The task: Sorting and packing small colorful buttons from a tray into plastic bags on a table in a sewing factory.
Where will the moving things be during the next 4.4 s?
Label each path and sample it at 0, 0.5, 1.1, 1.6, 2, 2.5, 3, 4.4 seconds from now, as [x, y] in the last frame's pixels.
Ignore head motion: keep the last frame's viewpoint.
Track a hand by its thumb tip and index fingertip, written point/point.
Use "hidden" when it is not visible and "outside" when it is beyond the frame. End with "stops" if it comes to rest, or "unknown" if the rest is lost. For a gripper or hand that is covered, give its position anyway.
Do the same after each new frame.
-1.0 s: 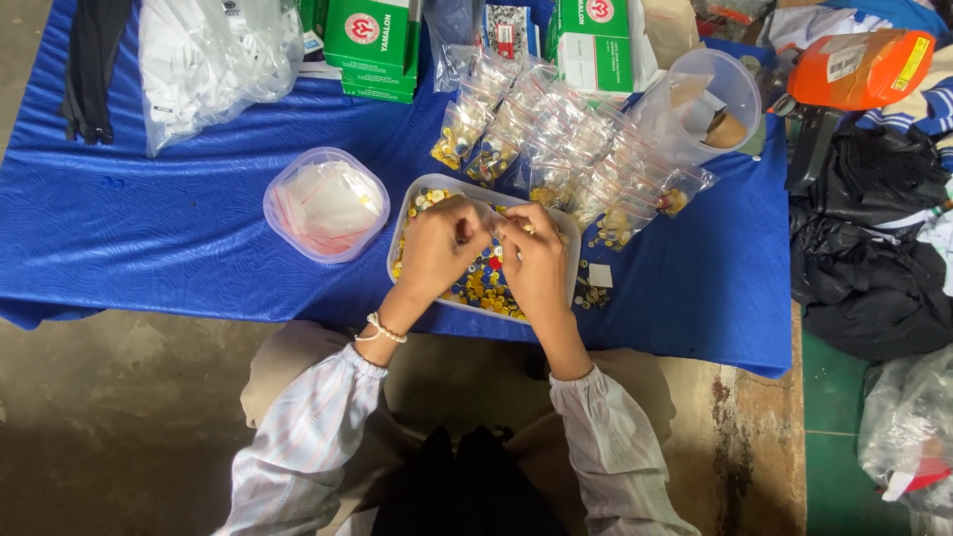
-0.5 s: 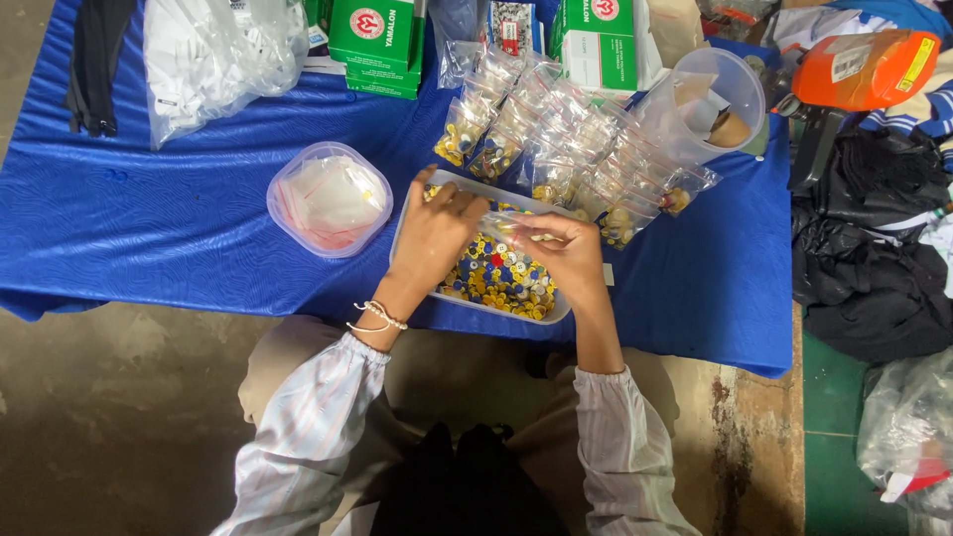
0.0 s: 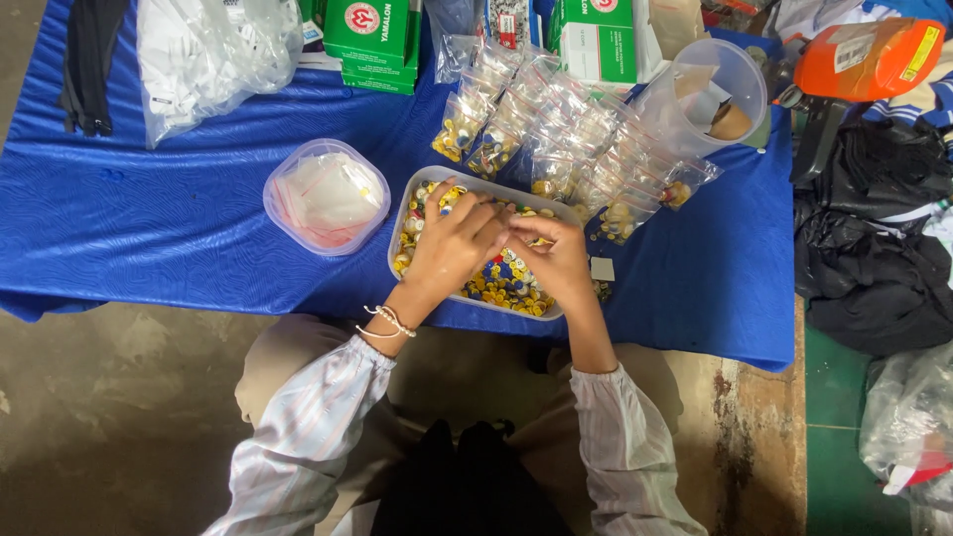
small clear plastic zip bag: [506, 223] [451, 201] [467, 217] [476, 224] [472, 215] [468, 195] [493, 220] [470, 205]
small yellow button: hidden hidden [510, 231] [499, 206] hidden hidden hidden hidden
small cream button: hidden hidden hidden hidden hidden [483, 267] [534, 220] hidden
left hand: [512, 229]/[505, 220] [470, 218]/[456, 170] [475, 237]/[472, 195] [488, 240]/[482, 204] [481, 230]/[475, 194] [487, 211]/[470, 164] [489, 238]/[490, 200] [484, 218]/[472, 180]
right hand: [503, 234]/[505, 216] [482, 243]/[497, 202] [505, 244]/[499, 225] [499, 218]/[496, 192] [521, 214]/[511, 205] [468, 279]/[466, 261] [518, 235]/[512, 210] [475, 282]/[472, 272]

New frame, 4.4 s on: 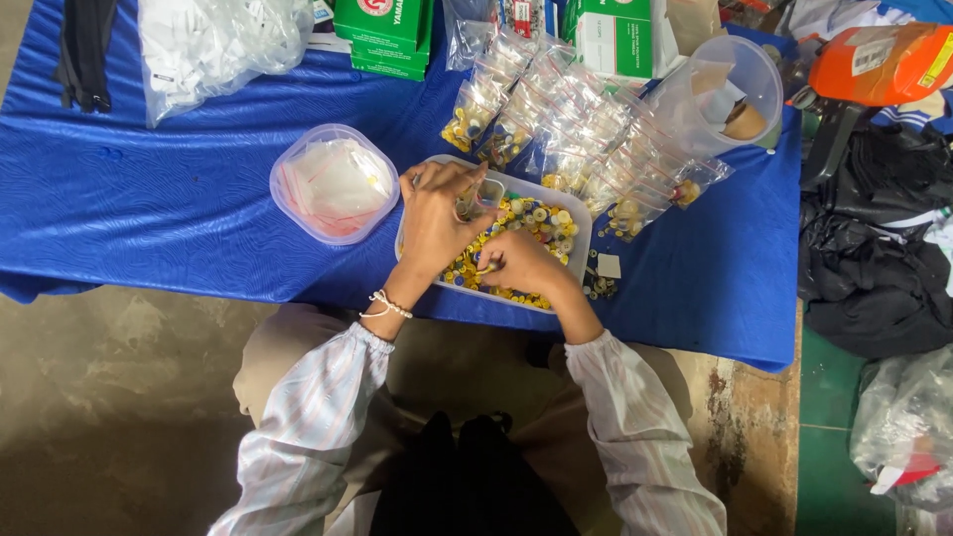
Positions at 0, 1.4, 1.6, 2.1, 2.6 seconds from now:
small clear plastic zip bag: [481, 198] [485, 206] [484, 199] [511, 222] [511, 219]
small white button: hidden hidden [493, 252] [532, 213] [514, 213]
left hand: [494, 211]/[484, 172] [497, 218]/[494, 177] [496, 209]/[486, 171] [516, 234]/[515, 200] [518, 229]/[512, 194]
right hand: [482, 276]/[479, 266] [471, 255]/[473, 234] [488, 258]/[486, 255] [531, 224]/[523, 203] [519, 206]/[526, 190]

